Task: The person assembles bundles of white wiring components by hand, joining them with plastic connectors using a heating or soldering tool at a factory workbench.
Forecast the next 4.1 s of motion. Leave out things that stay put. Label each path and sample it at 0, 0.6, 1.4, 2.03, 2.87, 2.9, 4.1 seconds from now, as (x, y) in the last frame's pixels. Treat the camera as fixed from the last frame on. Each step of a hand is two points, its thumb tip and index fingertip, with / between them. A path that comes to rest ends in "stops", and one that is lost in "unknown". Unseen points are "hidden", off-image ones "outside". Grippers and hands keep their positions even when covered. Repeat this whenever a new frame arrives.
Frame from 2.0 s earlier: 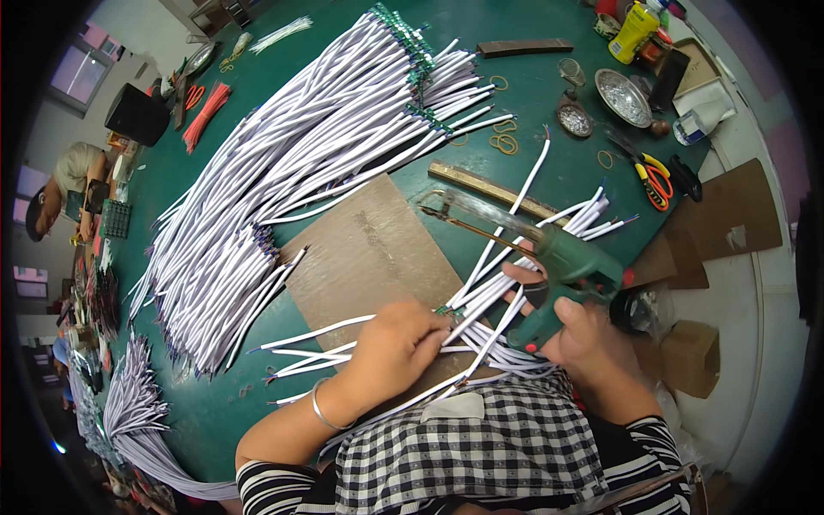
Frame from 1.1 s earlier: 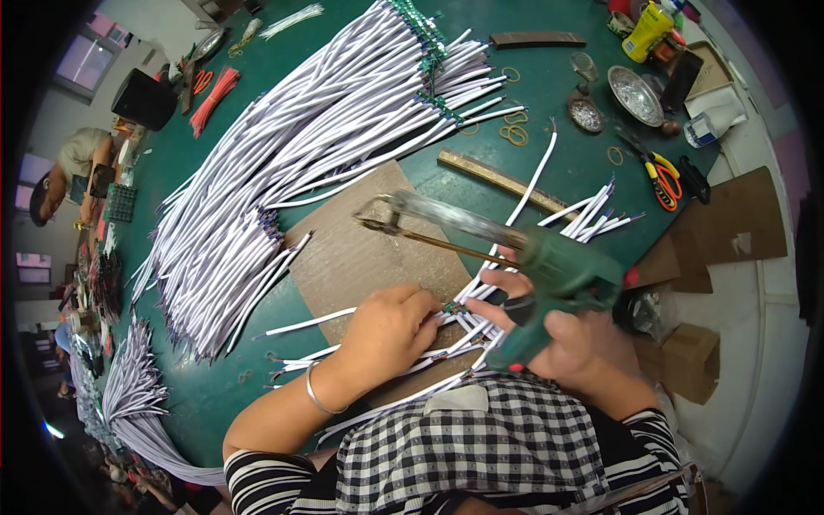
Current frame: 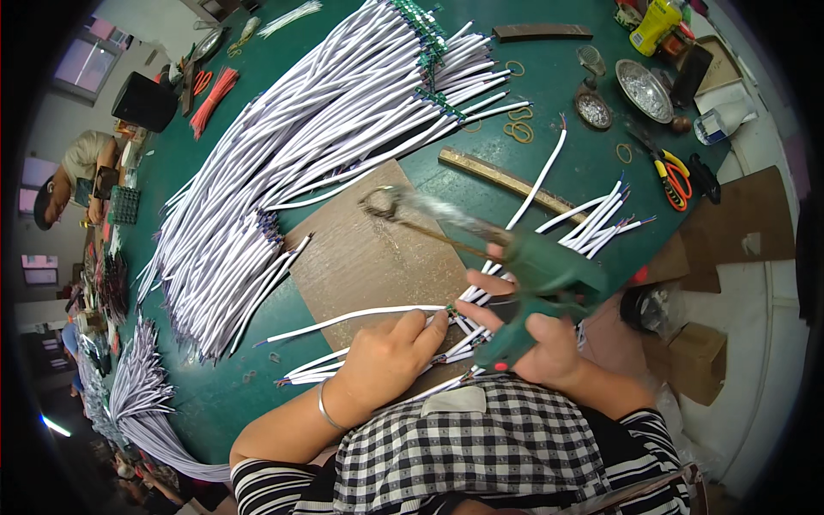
green soldering gun: (543, 268) (571, 367) (566, 366) (592, 357) (590, 290) (590, 291) (520, 237)
small bunch of white cables with green connectors: (466, 328) (476, 325) (477, 329) (477, 327) (488, 334) (490, 335) (458, 314)
left hand: (427, 345)/(439, 318) (428, 345)/(440, 319) (429, 344)/(441, 318) (430, 344)/(440, 318) (454, 351)/(462, 338) (457, 357)/(466, 343) (435, 306)/(439, 305)
right hand: (525, 326)/(497, 260) (557, 394)/(554, 369) (552, 399)/(553, 367) (564, 392)/(562, 360) (579, 331)/(568, 273) (575, 331)/(564, 273) (513, 294)/(493, 233)

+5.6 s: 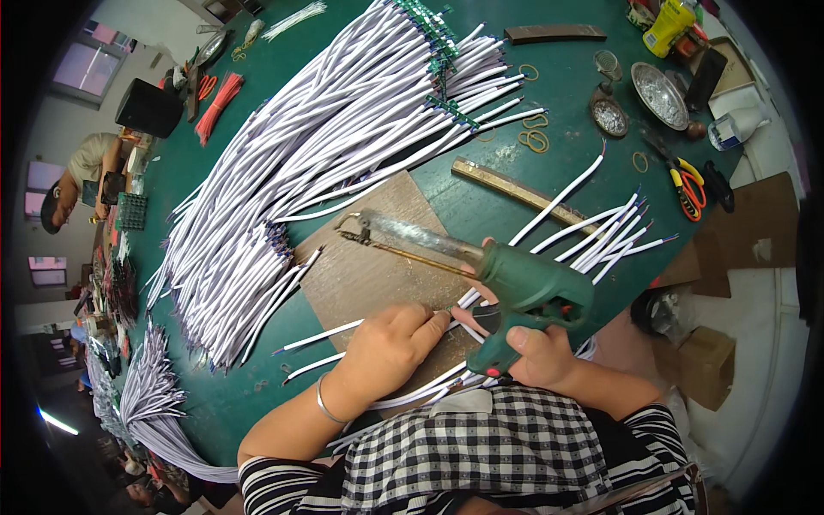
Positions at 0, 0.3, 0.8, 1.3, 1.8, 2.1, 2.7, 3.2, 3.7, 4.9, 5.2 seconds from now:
green soldering gun: (518, 279) (601, 332) (590, 351) (585, 358) (575, 361) (573, 362) (570, 368) (615, 334) (616, 293) (647, 280) (674, 276)
small bunch of white cables with green connectors: (466, 324) (485, 327) (486, 327) (485, 332) (484, 335) (484, 335) (485, 336) (485, 329) (485, 328) (495, 326) (494, 327)
left hand: (428, 334)/(445, 318) (425, 329)/(440, 317) (427, 322)/(441, 314) (436, 325)/(435, 318) (438, 325)/(432, 317) (436, 324)/(431, 318) (436, 323)/(431, 317) (435, 324)/(430, 317) (438, 324)/(441, 318) (428, 322)/(431, 306) (442, 317)/(450, 313)
right hand: (508, 332)/(491, 264) (575, 372)/(559, 322) (565, 384)/(561, 361) (565, 386)/(560, 360) (559, 390)/(558, 366) (556, 391)/(555, 368) (555, 398)/(559, 361) (593, 368)/(579, 321) (603, 339)/(588, 276) (627, 320)/(631, 268) (645, 324)/(651, 262)

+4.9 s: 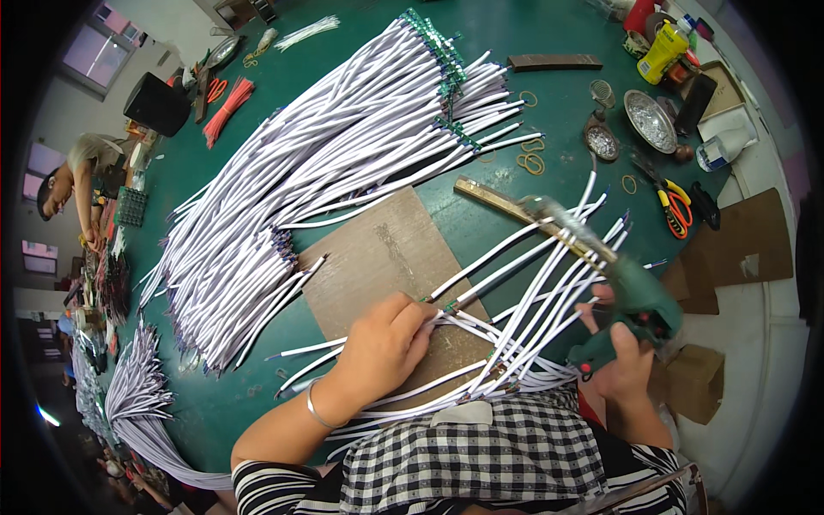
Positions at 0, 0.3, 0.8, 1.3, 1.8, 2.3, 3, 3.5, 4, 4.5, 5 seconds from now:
green soldering gun: (633, 290) (658, 283) (531, 251) (517, 257) (581, 358) (556, 366) (553, 366) (591, 345) (589, 355) (608, 323) (591, 323)
small bunch of white cables with green connectors: (489, 335) (488, 335) (459, 323) (457, 328) (487, 336) (487, 339) (487, 343) (490, 339) (490, 338) (497, 342) (505, 355)
left hand: (426, 330)/(429, 314) (439, 325)/(446, 321) (439, 326)/(434, 314) stops
right hand: (615, 327)/(618, 280) (632, 327)/(636, 273) (526, 302)/(498, 239) (509, 304)/(487, 257) (556, 392)/(552, 365) (543, 395)/(544, 364) (542, 397)/(549, 356) (563, 381)/(560, 349) (569, 382)/(559, 344) (591, 360)/(580, 305) (574, 362)/(557, 310)

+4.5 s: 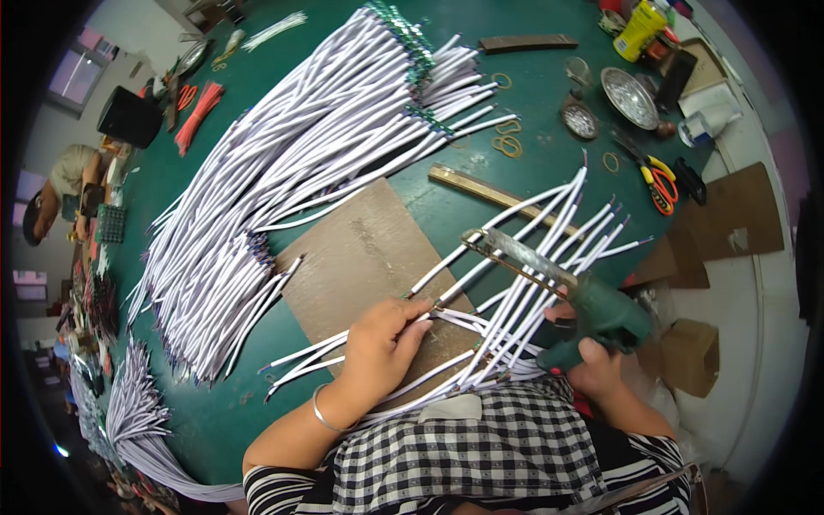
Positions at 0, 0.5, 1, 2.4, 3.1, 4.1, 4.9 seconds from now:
green soldering gun: (600, 306) (582, 307) (539, 259) (608, 299) (492, 269) (561, 349) (550, 349)
small bunch of white cables with green connectors: (487, 332) (496, 345) (454, 325) (459, 330) (436, 338) (457, 330) hidden
left hand: (424, 325)/(426, 308) (444, 350)/(457, 332) (382, 317)/(376, 305) (407, 334)/(412, 321) (418, 317)/(418, 305) (420, 315)/(413, 311) unknown
right hand: (585, 345)/(569, 289) (567, 348)/(546, 295) (528, 307)/(491, 251) (591, 341)/(572, 282) (484, 321)/(463, 242) (539, 378)/(534, 356) (535, 382)/(535, 353)

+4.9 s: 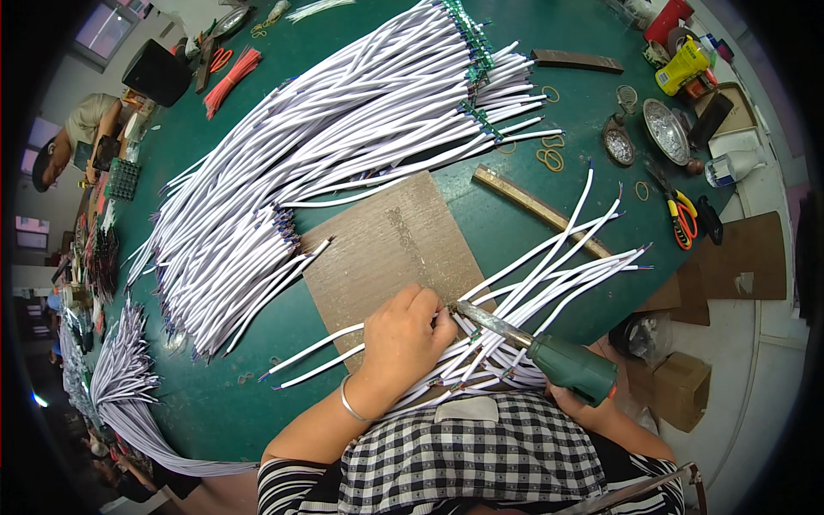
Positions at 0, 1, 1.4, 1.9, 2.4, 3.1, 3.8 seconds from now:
green soldering gun: (563, 363) (589, 351) (600, 309) (591, 290) (638, 319) (537, 277) (582, 297)
right hand: (545, 393)/(548, 365) (559, 386)/(558, 352) (588, 348)/(571, 306) (583, 330)/(560, 291) (618, 360)/(597, 302) (529, 325)/(505, 266) (526, 360)/(515, 281)

